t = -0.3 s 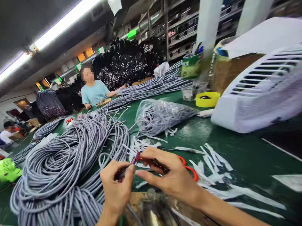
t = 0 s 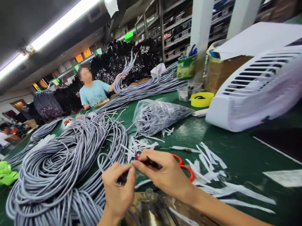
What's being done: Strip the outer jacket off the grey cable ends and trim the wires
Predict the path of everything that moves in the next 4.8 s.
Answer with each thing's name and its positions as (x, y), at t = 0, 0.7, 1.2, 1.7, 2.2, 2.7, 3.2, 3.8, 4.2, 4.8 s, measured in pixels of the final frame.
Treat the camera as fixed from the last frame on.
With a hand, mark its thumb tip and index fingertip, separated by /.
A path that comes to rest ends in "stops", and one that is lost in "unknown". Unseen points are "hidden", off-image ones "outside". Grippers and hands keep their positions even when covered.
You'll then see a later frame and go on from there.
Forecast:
black thread snips: (152, 163) (153, 169) (151, 165) (152, 161) (151, 162) (149, 163) (150, 165) (149, 168) (148, 165) (150, 162)
grey cable with exposed coloured wires: (132, 163) (128, 165) (126, 166) stops
left hand: (131, 168)/(137, 170) (130, 163)/(133, 174) (125, 162)/(124, 165) (131, 168)/(130, 170) (125, 163)/(124, 168) (129, 168)/(129, 172) (129, 167)/(130, 177) (127, 166)/(125, 181) (129, 168)/(128, 182) (128, 165)/(127, 178)
right hand: (133, 159)/(141, 170) (136, 161)/(143, 174) (136, 160)/(145, 174) (137, 158)/(147, 169) (136, 159)/(149, 170) (135, 160)/(146, 171) (132, 161)/(130, 167) (129, 164)/(134, 175) (130, 164)/(134, 172) (133, 160)/(130, 161)

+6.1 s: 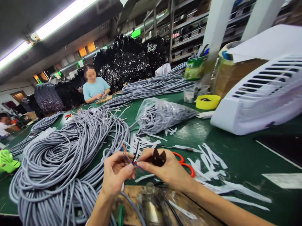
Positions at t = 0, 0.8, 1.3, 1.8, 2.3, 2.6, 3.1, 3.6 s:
red-handled scissors: (183, 164) (183, 164) (165, 155) (165, 153) (158, 160) (154, 161) (151, 162) (151, 165)
black thread snips: (159, 158) (154, 135) (152, 146) (149, 159) stops
grey cable with exposed coloured wires: (132, 164) (133, 155) (121, 151) (119, 152) (123, 154) (130, 158) stops
left hand: (134, 163)/(134, 158) (130, 159)/(133, 154) (118, 154)/(122, 151) (114, 154)/(119, 152) (118, 155)/(124, 155) (126, 159)/(132, 156) (129, 155)/(132, 168) (130, 156)/(132, 169)
right hand: (135, 164)/(138, 167) (173, 152)/(165, 150) (168, 153)/(162, 153) (167, 150)/(163, 150) (147, 152)/(153, 155) (145, 155)/(147, 158) (145, 158)/(144, 159) (143, 157)/(149, 165)

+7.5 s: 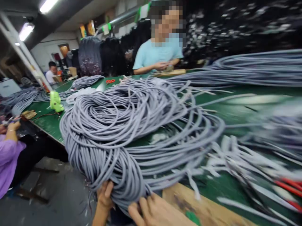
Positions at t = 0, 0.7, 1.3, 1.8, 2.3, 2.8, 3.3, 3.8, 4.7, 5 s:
red-handled scissors: (285, 190) (289, 188) (292, 186) (292, 183) (292, 183) (292, 183) (292, 183) (292, 183) outside outside
grey cable: hidden hidden (193, 160) (159, 137) (242, 75) (295, 146) outside hidden outside outside
left hand: (108, 190)/(112, 184) (135, 206)/(138, 198) (204, 164)/(191, 166) (155, 101)/(150, 120) (283, 79)/(225, 85) (285, 153)/(294, 142) outside outside outside outside

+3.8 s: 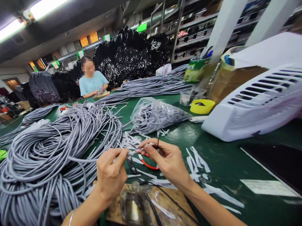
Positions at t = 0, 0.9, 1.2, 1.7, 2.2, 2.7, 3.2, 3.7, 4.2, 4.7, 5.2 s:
red-handled scissors: (147, 161) (156, 134) (151, 134) (150, 130) (145, 125) (148, 128) (148, 129) (147, 139) (155, 147) stops
grey cable: (131, 153) (124, 117) (132, 112) (132, 115) (133, 117) (135, 121) (135, 119) (113, 102) (100, 133) (91, 139) (96, 139)
grey cable: hidden hidden hidden hidden hidden hidden hidden hidden hidden (111, 125) (102, 145)
short black wire piece: (157, 145) hidden hidden hidden hidden hidden hidden hidden hidden hidden (109, 156)
left hand: (122, 154)/(130, 150) (122, 119)/(126, 122) (133, 107)/(133, 117) (133, 110)/(132, 120) (133, 113)/(132, 122) (135, 116)/(135, 125) (134, 115)/(135, 123) (114, 102)/(117, 99) (101, 134)/(104, 131) (96, 134)/(95, 140) (97, 134)/(97, 138)
right hand: (142, 143)/(139, 149) (153, 136)/(153, 137) (139, 129)/(146, 134) (136, 124)/(145, 133) (134, 122)/(138, 129) (139, 126)/(142, 132) (140, 125)/(144, 132) (143, 136)/(150, 140) (121, 134)/(122, 134) (114, 128)/(116, 126) (106, 152)/(101, 148)

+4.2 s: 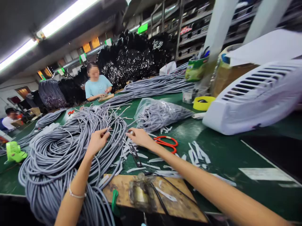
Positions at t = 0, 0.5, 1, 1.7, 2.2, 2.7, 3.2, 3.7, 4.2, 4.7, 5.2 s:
black thread snips: (135, 156) (135, 156) (135, 156) (135, 156) (135, 156) (135, 156) (135, 156) (135, 156) (135, 156) (135, 156) (142, 145)
grey cable: (109, 131) (101, 135) (105, 136) (113, 140) (119, 139) (118, 140) (120, 141) (120, 140) (118, 139) (117, 139) (116, 141)
grey cable: hidden (117, 124) (110, 141) (116, 138) (121, 137) (121, 138) (122, 138) (122, 136) (120, 133) (121, 135) (119, 136)
short black wire piece: hidden hidden (118, 150) (125, 143) (129, 143) (132, 139) hidden hidden hidden hidden hidden
left hand: (110, 132)/(111, 129) (105, 131)/(104, 137) (105, 132)/(106, 135) (110, 139)/(112, 141) (116, 143)/(122, 139) (115, 142)/(117, 140) (119, 144)/(118, 142) (117, 144)/(121, 140) (115, 143)/(117, 139) stops
right hand: (127, 132)/(128, 132) (120, 127)/(122, 125) (115, 147)/(110, 144) (114, 138)/(111, 142) (119, 137)/(113, 138) (119, 136)/(117, 137) (122, 132)/(121, 139) (125, 129)/(124, 134) (141, 147)/(140, 149) (144, 145)/(145, 148) (145, 145)/(139, 145)

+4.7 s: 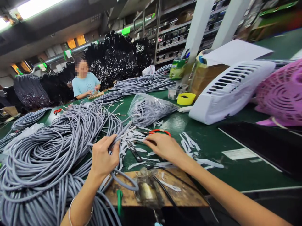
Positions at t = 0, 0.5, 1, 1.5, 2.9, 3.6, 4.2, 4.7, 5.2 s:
black thread snips: (134, 151) (139, 141) (133, 141) (135, 142) (126, 147) (133, 151) (137, 130) (162, 105) (190, 119)
grey cable: (119, 136) (119, 138) (122, 139) (122, 141) (119, 136) (110, 136) (113, 144) (103, 130) (113, 128)
grey cable: (123, 131) (122, 132) (124, 133) (125, 135) (123, 143) (121, 140) (122, 139) (137, 118) (139, 120)
left hand: (117, 141)/(119, 136) (116, 142)/(119, 137) (116, 143)/(121, 137) (117, 144)/(122, 135) (110, 145)/(115, 140) (116, 139)/(112, 153) (120, 144)/(124, 148) (110, 134)/(109, 142) (127, 121)/(126, 127)
right hand: (143, 141)/(143, 143) (144, 141)/(138, 141) (128, 138)/(123, 144) (125, 139)/(121, 146) (119, 141)/(119, 151) (123, 144)/(119, 152) (124, 130)/(137, 141) (141, 107)/(142, 115) (147, 120)/(140, 119)

